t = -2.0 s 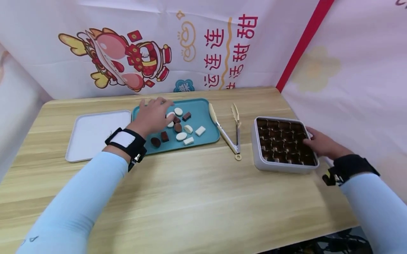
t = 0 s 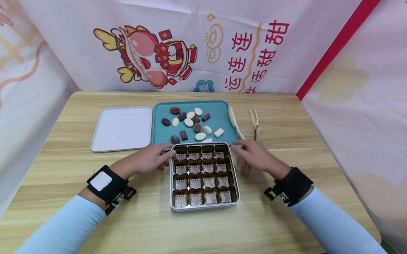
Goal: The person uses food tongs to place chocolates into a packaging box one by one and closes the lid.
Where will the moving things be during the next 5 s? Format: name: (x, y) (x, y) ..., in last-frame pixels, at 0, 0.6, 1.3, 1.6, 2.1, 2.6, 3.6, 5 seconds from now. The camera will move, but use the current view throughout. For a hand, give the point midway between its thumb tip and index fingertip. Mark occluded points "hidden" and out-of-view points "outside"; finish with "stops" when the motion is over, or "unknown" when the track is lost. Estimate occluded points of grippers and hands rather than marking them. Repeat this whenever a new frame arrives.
cream-tipped food tongs: (247, 131) (248, 134) (246, 132) (245, 121) (229, 124) (227, 125) (227, 127) (234, 121)
brown oval chocolate: (197, 128) (197, 128) (197, 128) (197, 128) (197, 128) (197, 128) (201, 127) (206, 123)
left hand: (173, 150) (172, 140) (160, 138) (159, 142) (160, 144) (163, 153) (168, 159) (169, 159)
right hand: (228, 144) (242, 121) (239, 121) (239, 117) (217, 123) (215, 126) (217, 132) (227, 125)

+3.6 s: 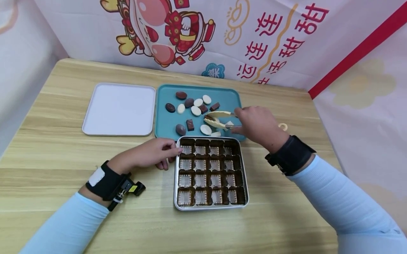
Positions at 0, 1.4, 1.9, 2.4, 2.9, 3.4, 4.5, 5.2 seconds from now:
cream-tipped food tongs: (241, 122) (249, 116) (247, 116) (249, 114) (255, 113) (254, 111) (242, 122) (217, 116)
brown oval chocolate: (210, 119) (217, 115) (218, 115) (220, 115) (221, 115) (220, 114) (197, 130) (188, 147)
right hand: (232, 127) (243, 121) (242, 121) (246, 118) (245, 116) (245, 115) (230, 125) (206, 127)

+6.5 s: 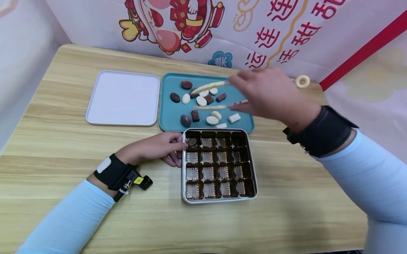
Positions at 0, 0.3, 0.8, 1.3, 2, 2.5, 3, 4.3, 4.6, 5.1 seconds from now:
cream-tipped food tongs: (245, 93) (259, 92) (235, 108) (219, 104) (210, 100) (250, 122) (258, 143) (243, 120) (228, 112) (223, 112)
dark oval chocolate: (175, 97) (175, 97) (175, 97) (175, 97) (175, 100) (200, 113) (208, 138) (208, 142) stops
right hand: (226, 100) (243, 97) (217, 110) (206, 109) (200, 105) (234, 122) (243, 143) (229, 122) (215, 119) (207, 117)

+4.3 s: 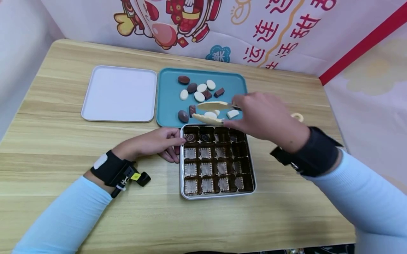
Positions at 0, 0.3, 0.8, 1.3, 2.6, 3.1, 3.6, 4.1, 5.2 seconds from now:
cream-tipped food tongs: (240, 115) (225, 108) (220, 107) (224, 100) (233, 101) (230, 91) (228, 94) (228, 101) (228, 103)
dark oval chocolate: (183, 116) (183, 116) (182, 116) (187, 114) (194, 102) (191, 103) (186, 111) (182, 111) (190, 113)
right hand: (226, 118) (212, 114) (204, 113) (206, 108) (226, 105) (216, 99) (214, 103) (212, 107) (215, 111)

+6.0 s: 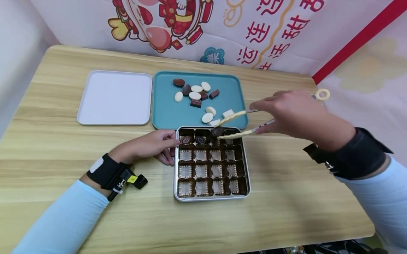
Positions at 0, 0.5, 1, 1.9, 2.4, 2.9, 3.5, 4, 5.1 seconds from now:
cream-tipped food tongs: (264, 116) (256, 115) (251, 115) (219, 85) (209, 84) (211, 84) (211, 103) (219, 104) (237, 108)
brown oval chocolate: (179, 83) (179, 83) (179, 83) (179, 83) (179, 81) (182, 78) (173, 107) (187, 113) (194, 107)
right hand: (250, 123) (242, 125) (239, 126) (207, 88) (197, 88) (200, 87) (208, 106) (216, 107) (222, 114)

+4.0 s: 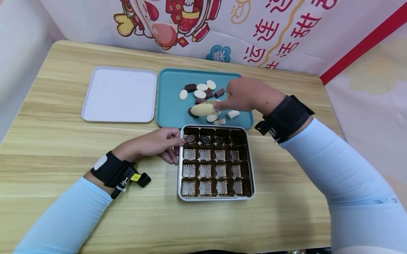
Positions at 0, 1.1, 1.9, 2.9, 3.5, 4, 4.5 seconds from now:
cream-tipped food tongs: (226, 104) (245, 109) (286, 142) (284, 141) (284, 111) (258, 111) (259, 101)
brown oval chocolate: (193, 113) (201, 107) (237, 132) (236, 137) stops
white oval chocolate: (218, 110) (218, 110) (218, 110) (218, 110) (218, 110) (217, 109) (221, 97)
right hand: (223, 107) (229, 114) (270, 144) (264, 145) (264, 116) (246, 115) (246, 103)

